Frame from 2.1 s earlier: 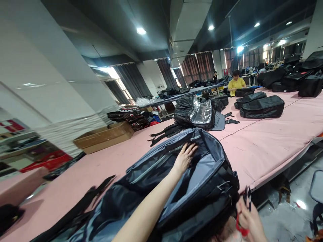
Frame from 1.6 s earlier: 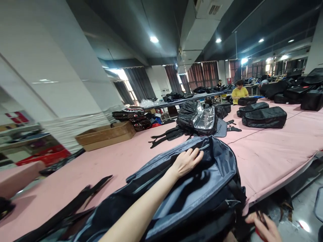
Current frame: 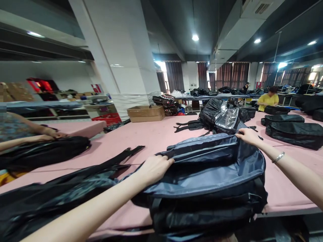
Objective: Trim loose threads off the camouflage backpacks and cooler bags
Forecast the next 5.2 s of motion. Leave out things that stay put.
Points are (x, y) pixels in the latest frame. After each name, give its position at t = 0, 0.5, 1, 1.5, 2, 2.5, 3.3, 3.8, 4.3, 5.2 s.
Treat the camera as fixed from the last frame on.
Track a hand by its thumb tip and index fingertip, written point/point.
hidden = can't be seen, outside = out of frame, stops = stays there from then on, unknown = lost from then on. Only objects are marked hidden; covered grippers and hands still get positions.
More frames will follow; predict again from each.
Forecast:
thread snips with red ribbon: (240, 132) (227, 134) (198, 139) (201, 140) (195, 145) (193, 146) (214, 139) (213, 137) (209, 144) (214, 141)
left hand: (171, 165)/(173, 166) (166, 155)/(166, 157) (163, 156)/(166, 155) (185, 148)/(186, 149) (187, 148)/(184, 154) (187, 149)/(184, 154) (190, 145)/(192, 146) (204, 147)/(203, 149) (203, 149)/(202, 150) (206, 143)/(204, 148)
right hand: (236, 134)/(239, 137) (224, 136)/(222, 136) (198, 146)/(197, 146) (197, 143)/(197, 142) (196, 144)/(196, 144) (195, 146)/(194, 144) (210, 143)/(212, 143) (212, 140)/(213, 138) (212, 141)/(213, 142) (217, 140)/(218, 142)

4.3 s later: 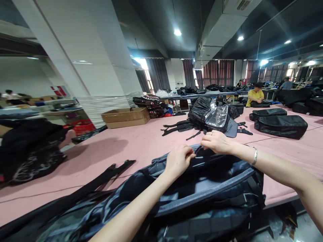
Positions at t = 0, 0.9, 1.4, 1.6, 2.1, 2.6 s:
thread snips with red ribbon: (200, 149) (205, 145) (206, 147) (205, 148) (204, 147) (210, 142)
left hand: (193, 155)/(193, 156) (196, 148)/(194, 153) (196, 149)/(194, 154) (196, 150)/(194, 155) (196, 150)/(194, 155) (195, 152)/(199, 152)
right hand: (202, 146)/(204, 146) (208, 144)/(209, 146) (209, 145)/(208, 145) (208, 147)/(206, 145) (206, 147)/(205, 145) (213, 142)/(212, 141)

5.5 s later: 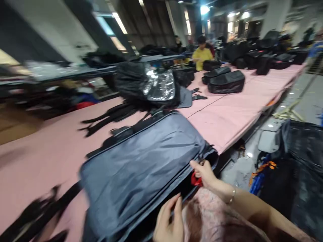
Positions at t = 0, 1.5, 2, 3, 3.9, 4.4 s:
camouflage backpack with gray lining: (146, 171) (150, 182) (151, 178) (151, 176) (154, 175) (154, 174)
thread snips with red ribbon: (200, 167) (201, 183) (200, 183) (193, 186) (198, 178) (197, 177)
left hand: (177, 203)/(175, 201) (179, 193)/(180, 192) (184, 182)/(184, 177) (180, 182)/(180, 182) (175, 189)/(177, 182) (179, 186)/(178, 183)
right hand: (190, 162)/(195, 168) (197, 184)/(198, 183) (196, 186)/(197, 184) (193, 189)/(193, 188) (187, 180)/(194, 186) (186, 179)/(193, 183)

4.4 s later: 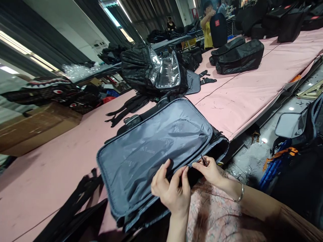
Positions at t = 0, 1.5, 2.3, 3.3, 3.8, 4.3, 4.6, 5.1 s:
camouflage backpack with gray lining: (159, 158) (160, 157) (172, 153) (154, 162) (155, 167) (154, 168) (163, 157) (169, 154)
thread snips with red ribbon: (204, 162) hidden (227, 156) (231, 142) (220, 136) (215, 128) (215, 124) (217, 125)
left hand: (185, 170)/(184, 167) (175, 166)/(176, 167) (163, 219)/(164, 218) unknown

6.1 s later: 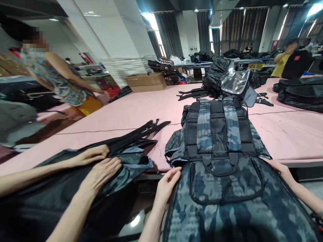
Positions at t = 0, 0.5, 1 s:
thread snips with red ribbon: (267, 157) (264, 166) (263, 159)
left hand: (180, 172)/(181, 169) (187, 166)/(188, 165) (192, 169)/(194, 169)

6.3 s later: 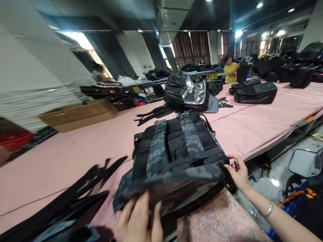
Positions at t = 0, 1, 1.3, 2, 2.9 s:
thread snips with red ribbon: (234, 163) (230, 156) (212, 176) (180, 207) (182, 200)
left hand: (161, 208)/(151, 192) (126, 223)/(132, 213) (169, 225)/(176, 215) (180, 218)/(180, 214) (175, 223)/(169, 220)
right hand: (227, 164)/(228, 159) (224, 156)/(221, 166) (207, 181)/(203, 171) (181, 207)/(176, 206) (187, 197)/(183, 197)

